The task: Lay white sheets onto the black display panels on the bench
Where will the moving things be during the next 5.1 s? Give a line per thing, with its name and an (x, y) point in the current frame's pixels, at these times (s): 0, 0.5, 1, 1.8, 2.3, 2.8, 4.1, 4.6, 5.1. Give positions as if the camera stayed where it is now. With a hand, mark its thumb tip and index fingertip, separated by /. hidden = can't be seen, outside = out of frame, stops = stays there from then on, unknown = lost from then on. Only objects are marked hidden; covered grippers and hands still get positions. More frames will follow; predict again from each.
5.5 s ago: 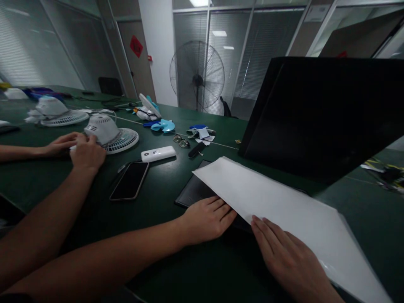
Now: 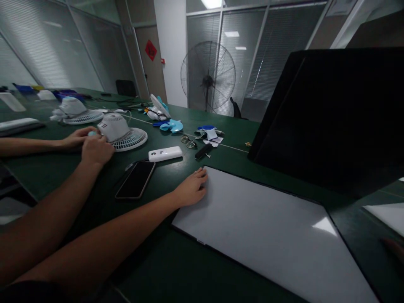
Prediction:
opaque white sheet: (390, 217) (390, 217) (390, 217) (390, 217) (390, 217) (390, 217) hidden hidden (318, 239)
translucent white film: hidden hidden (325, 239) (269, 235) (269, 235) (269, 235) hidden hidden hidden
left hand: (204, 189)/(212, 180) (209, 191)/(211, 180) (209, 190)/(211, 175) (205, 189)/(215, 179) (210, 193)/(213, 181) (209, 193)/(212, 181) (208, 189)/(213, 182) (207, 188)/(213, 181) (207, 177)/(211, 181)

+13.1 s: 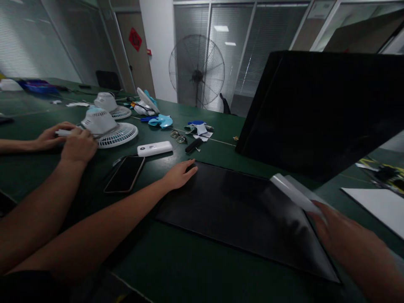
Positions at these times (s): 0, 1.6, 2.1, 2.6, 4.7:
opaque white sheet: (382, 209) hidden (344, 217) (263, 214) (242, 212)
left hand: (198, 168)/(197, 162) (198, 181)/(201, 168) (196, 176)/(199, 169) (200, 173)/(197, 165) (191, 176)/(200, 170)

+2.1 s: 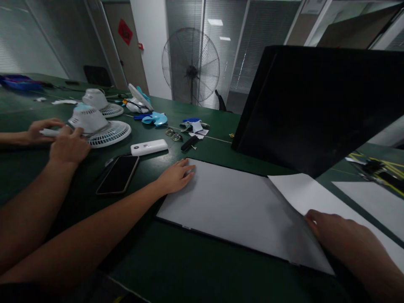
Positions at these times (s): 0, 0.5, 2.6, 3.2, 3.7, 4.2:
opaque white sheet: (335, 210) (258, 210) (236, 208) stops
translucent white film: (376, 204) (376, 204) (376, 204) (313, 209) (298, 211) (251, 213)
right hand: (312, 216)/(312, 227) (261, 245)/(240, 237) unknown

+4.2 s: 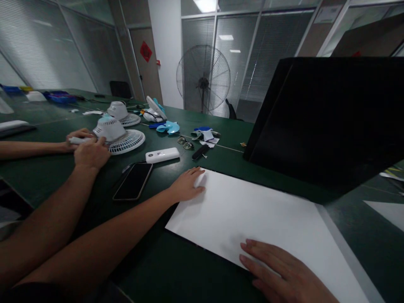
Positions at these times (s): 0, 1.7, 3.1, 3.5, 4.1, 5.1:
translucent white film: (388, 215) hidden (282, 232) (275, 234) (266, 236) (257, 228)
translucent white film: (268, 231) (260, 227) (260, 227) hidden hidden hidden
left hand: (203, 189)/(205, 171) (202, 185)/(207, 176) (205, 178)/(206, 176) (207, 184)/(205, 173) (209, 190)/(204, 173) (206, 188)/(205, 174)

